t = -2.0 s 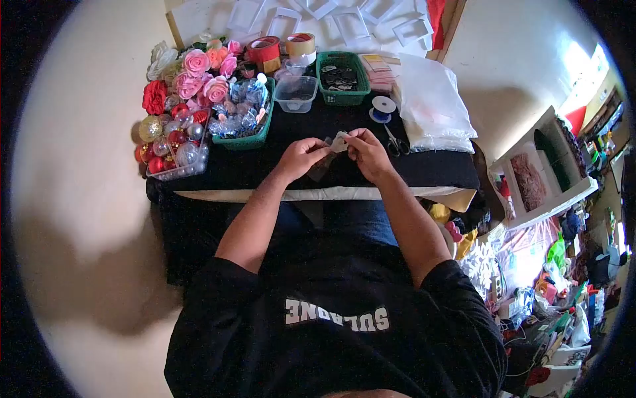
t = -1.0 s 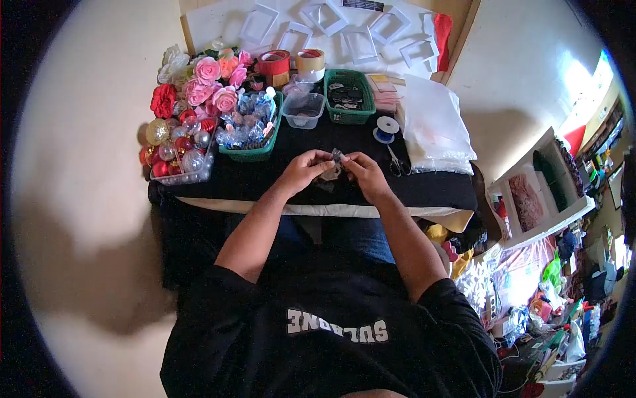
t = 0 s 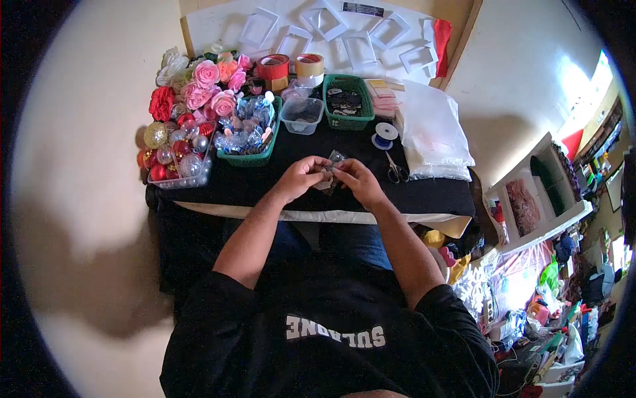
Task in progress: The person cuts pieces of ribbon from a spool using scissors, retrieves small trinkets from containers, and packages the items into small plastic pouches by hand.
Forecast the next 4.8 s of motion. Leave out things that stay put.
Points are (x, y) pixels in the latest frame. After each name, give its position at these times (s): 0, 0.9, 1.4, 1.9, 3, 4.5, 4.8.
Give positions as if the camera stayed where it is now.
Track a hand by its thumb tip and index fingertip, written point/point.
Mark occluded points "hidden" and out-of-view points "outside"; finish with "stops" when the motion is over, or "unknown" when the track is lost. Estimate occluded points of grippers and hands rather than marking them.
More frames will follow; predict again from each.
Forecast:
black-handled scissors: (394, 169) (394, 169) (401, 171) (404, 177) (386, 193) (350, 184) (348, 187)
white spool of blue ribbon: (384, 136) (384, 136) (384, 136) (386, 134) (367, 150) (354, 155) (354, 155)
left hand: (328, 173)/(329, 163) (321, 170)/(315, 149) (328, 168)/(322, 153) (392, 152)/(384, 148) (342, 169)/(338, 167) (324, 174)/(318, 170) (323, 172)/(318, 168)
right hand: (336, 173)/(337, 168) (341, 175)/(345, 170) (398, 178)/(406, 172) (400, 181)/(407, 176) (388, 197)/(381, 186) (347, 180)/(342, 181) (345, 192)/(345, 185)

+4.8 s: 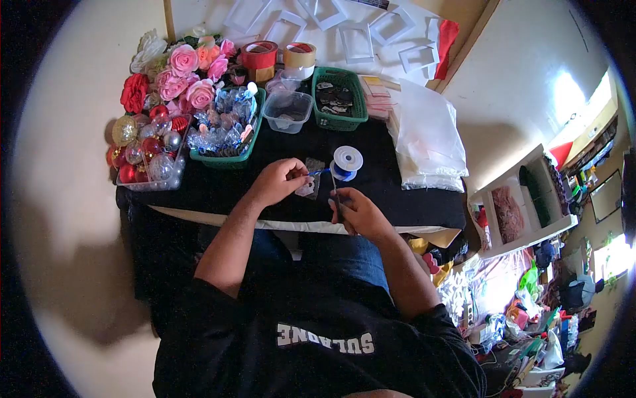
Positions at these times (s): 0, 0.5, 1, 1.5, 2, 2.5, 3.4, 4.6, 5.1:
black-handled scissors: (337, 198) (389, 173) stops
white spool of blue ribbon: (346, 163) (346, 163) (350, 154) (372, 136) stops
left hand: (309, 180)/(304, 175) (309, 181)/(304, 176) (307, 182)/(303, 175) (308, 181)/(305, 175) (309, 181)/(306, 167) (297, 108)/(286, 102) (287, 109)/(282, 109) (305, 173)/(305, 162) (303, 173)/(301, 169)
right hand: (334, 205)/(333, 195) (387, 188)/(392, 177) (344, 182)/(353, 155) (353, 158)/(366, 135) (327, 180)/(333, 177) (333, 176)/(340, 176) (336, 174)/(340, 176) (336, 170)/(343, 172) (313, 184)/(318, 179)

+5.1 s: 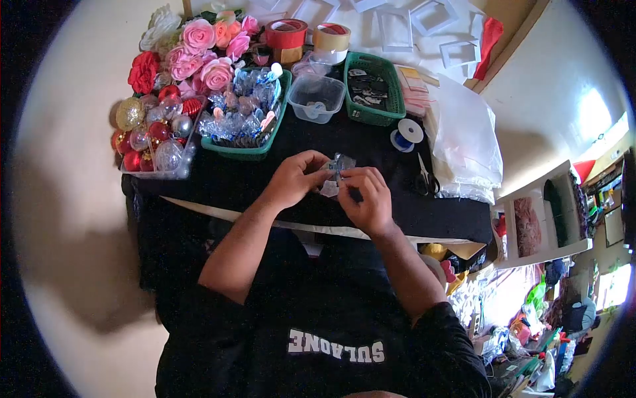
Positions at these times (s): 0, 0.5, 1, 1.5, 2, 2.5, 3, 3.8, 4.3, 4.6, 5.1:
small clear plastic pouch: (337, 174) (337, 174) (337, 174) (337, 174) (337, 174) (337, 174) (337, 174) (334, 180) (339, 153) (338, 156) (347, 165)
small white trinket: (329, 188) (329, 188) (329, 188) (329, 188) (329, 188) (329, 188) (329, 188) (329, 181) (329, 161) (329, 168) (337, 181)
short piece of blue ribbon: (338, 176) (336, 176) (338, 174) (339, 171) (340, 169) (343, 169) (343, 171) (354, 156) (354, 163) (354, 156) (354, 166)
light blue paper tag: (333, 167) (333, 169) (335, 172) (331, 171) (328, 173) (329, 173) (333, 177) (351, 181) (354, 182) (360, 181) (368, 178)
left hand: (332, 173)/(329, 166) (334, 172)/(331, 167) (332, 175)/(332, 169) (334, 181)/(335, 171) (328, 179)/(333, 170) (331, 180)/(335, 169) (332, 185)/(337, 175) (337, 184)/(332, 167) (335, 158)/(333, 152) (337, 162)/(333, 152) (344, 170)/(343, 162)
right hand: (342, 187)/(349, 183) (338, 192)/(344, 188) (341, 188)/(349, 183) (339, 191)/(347, 186) (349, 179)/(358, 178) (349, 176)/(357, 172) (344, 182)/(350, 177) (356, 171)/(356, 165) (358, 172)/(352, 167) (363, 167)/(362, 163) (358, 172)/(363, 160)

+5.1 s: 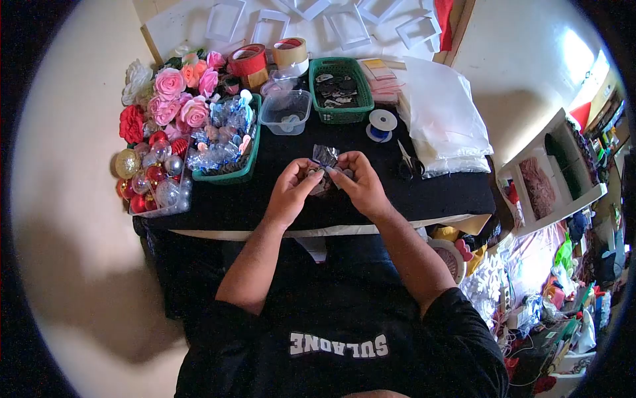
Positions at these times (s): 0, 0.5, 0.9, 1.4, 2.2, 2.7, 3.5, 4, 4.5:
small clear plastic pouch: (323, 167) (323, 168) (322, 169) (320, 171) (322, 172) (322, 172) (325, 176) stops
short piece of blue ribbon: (328, 167) (327, 171) (318, 173) stops
right hand: (333, 172)/(337, 159) (333, 172)/(338, 159) (332, 174)/(338, 159) (331, 174)/(333, 170) (331, 175)/(332, 172) (332, 175)/(332, 172) (334, 174)/(333, 171) (334, 176)/(334, 173) (333, 179)/(330, 175)

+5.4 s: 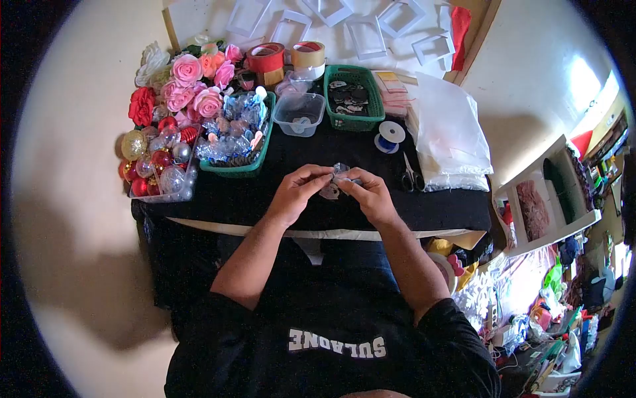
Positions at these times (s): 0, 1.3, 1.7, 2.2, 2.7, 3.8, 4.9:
small clear plastic pouch: (335, 181) (332, 186) (331, 185) (332, 184) (330, 182) (250, 85) hidden
light blue paper tag: (347, 180) (347, 181) (343, 190) (342, 188) (341, 179) (260, 74) (263, 95)
left hand: (326, 177)/(331, 171) (328, 178)/(331, 178) (329, 178)/(331, 179) (330, 179)/(332, 180) (328, 179)/(329, 184) (255, 80)/(247, 67) (261, 120)/(253, 112)

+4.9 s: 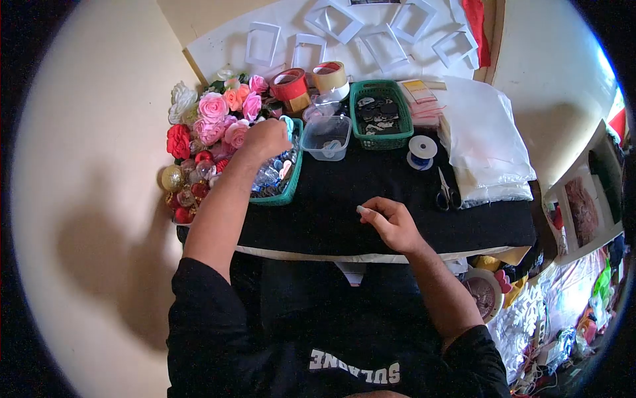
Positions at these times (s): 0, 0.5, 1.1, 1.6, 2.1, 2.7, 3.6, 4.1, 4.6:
small black and white trinket: hidden hidden hidden hidden (376, 111) (376, 167) (361, 203) stops
large white plastic bag: (485, 133) (485, 133) (485, 133) (485, 133) (485, 133) (485, 133) (485, 133) (482, 119) (482, 122)
left hand: (289, 149)/(280, 142) (306, 131)/(295, 130) (377, 127)/(364, 113) (380, 135)/(371, 121) (379, 118)/(377, 109) (375, 170)/(382, 159) (364, 204)/(362, 196) stops
right hand: (362, 209)/(361, 213) (360, 211)/(360, 213) (361, 211)/(361, 216) (362, 211)/(363, 213) (361, 209)/(362, 214) (372, 200)/(371, 205) (490, 160)/(496, 149) (468, 157)/(483, 139) (466, 164)/(476, 165)

